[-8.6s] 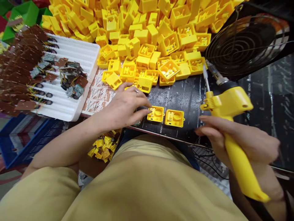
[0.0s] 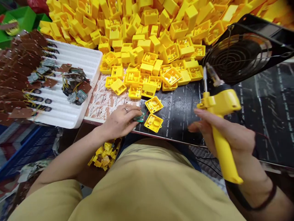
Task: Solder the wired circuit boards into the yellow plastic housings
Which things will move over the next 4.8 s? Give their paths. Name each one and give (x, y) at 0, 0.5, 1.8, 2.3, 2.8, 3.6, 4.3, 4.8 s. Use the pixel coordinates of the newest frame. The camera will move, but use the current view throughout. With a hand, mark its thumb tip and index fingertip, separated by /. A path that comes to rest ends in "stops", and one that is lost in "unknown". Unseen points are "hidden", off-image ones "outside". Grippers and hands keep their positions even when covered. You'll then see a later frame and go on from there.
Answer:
yellow soldering gun: (220, 109) (192, 54) (186, 107) (182, 106) (166, 99) (178, 103) (173, 104) (184, 116)
yellow plastic housing: (154, 105) (154, 84) hidden hidden hidden hidden hidden hidden
yellow plastic housing: (153, 123) hidden (169, 122) (166, 122) (155, 116) (169, 122) (167, 122) (174, 121)
wired circuit board: hidden hidden hidden (73, 76) (68, 36) (132, 121) hidden hidden
left hand: (134, 122)/(139, 117) (147, 100)/(154, 86) (144, 114)/(151, 104) (90, 93)/(91, 95) outside/(73, 5) (140, 130)/(141, 109) (138, 113)/(138, 116) (148, 113)/(147, 115)
right hand: (195, 123)/(190, 116) (165, 85)/(176, 72) (171, 126)/(170, 118) (163, 126)/(163, 114) (150, 121)/(150, 112) (159, 127)/(161, 115) (158, 127)/(161, 114) unknown

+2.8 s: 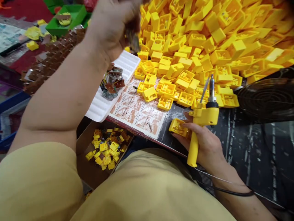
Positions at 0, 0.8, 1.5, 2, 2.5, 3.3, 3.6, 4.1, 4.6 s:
yellow soldering gun: (203, 118) (214, 125) (211, 125) (223, 141) (238, 161) (234, 160) (248, 162) (292, 162) (247, 131)
yellow plastic housing: (185, 131) (197, 141) (197, 140) (206, 142) stops
yellow plastic housing: (177, 126) (177, 126) (177, 126) (177, 126) (177, 126) (177, 126) (177, 126) (180, 131) (182, 131)
wired circuit board: (132, 39) (159, 129) hidden hidden (167, 129) (168, 128) (169, 128) hidden hidden
left hand: (149, 5)/(149, 15) (165, 141)/(169, 120) (166, 124)/(164, 126) (177, 126)/(174, 128) (179, 125)/(175, 127) (180, 125)/(176, 127) (180, 125)/(176, 127) (180, 128)/(181, 126) (184, 125)/(185, 126)
right hand: (176, 134)/(182, 126) (185, 143)/(194, 132) (186, 143)/(197, 132) unknown

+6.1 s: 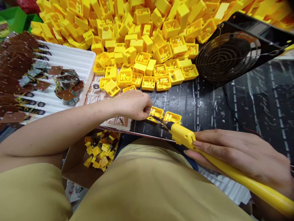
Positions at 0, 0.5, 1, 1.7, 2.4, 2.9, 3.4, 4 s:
yellow soldering gun: hidden (197, 132) (221, 111) (178, 104) (169, 101) (163, 99) (172, 95) (181, 89)
yellow plastic housing: (173, 119) (173, 119) (173, 119) (157, 119) (157, 119) (156, 119) (164, 118) (164, 118)
yellow plastic housing: (129, 89) (129, 89) (129, 89) (127, 94) (148, 111) (143, 112) stops
wired circuit board: hidden hidden hidden hidden hidden hidden (137, 111) (146, 115)
left hand: (145, 113)/(144, 116) (144, 113)/(144, 115) (144, 113)/(147, 109) (125, 103)/(126, 99) (143, 113)/(150, 106) (88, 81)/(83, 85) (138, 89)/(135, 95) (141, 103)/(135, 105)

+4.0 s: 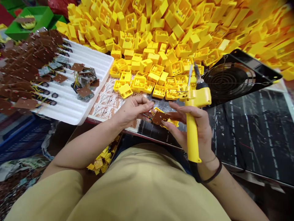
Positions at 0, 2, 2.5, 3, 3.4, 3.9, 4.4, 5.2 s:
yellow soldering gun: (196, 99) hidden (191, 140) (204, 140) (192, 140) (200, 137) (204, 132) (202, 132)
yellow plastic housing: (157, 113) (158, 120) stops
wired circuit board: (161, 118) hidden hidden hidden hidden hidden (145, 118) hidden
left hand: (161, 106)/(151, 108) (148, 118)/(149, 118) (148, 117)/(148, 120) (150, 117)/(148, 120) (150, 117)/(148, 119) (151, 116)/(149, 120) (151, 124)/(151, 115) (151, 113)/(150, 116)

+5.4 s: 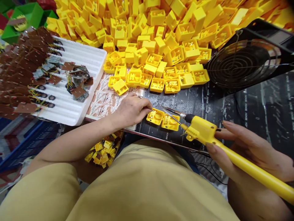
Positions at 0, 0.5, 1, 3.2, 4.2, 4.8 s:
yellow soldering gun: (197, 130) (184, 133) hidden (187, 110) (192, 107) (214, 111)
yellow plastic housing: (170, 122) (170, 122) (170, 122) (166, 124) (165, 120) (165, 120)
left hand: (150, 109)/(149, 110) (149, 109)/(146, 110) (149, 110)/(146, 111) (76, 81)/(69, 73) (152, 113)/(157, 115) (148, 113)/(152, 113)

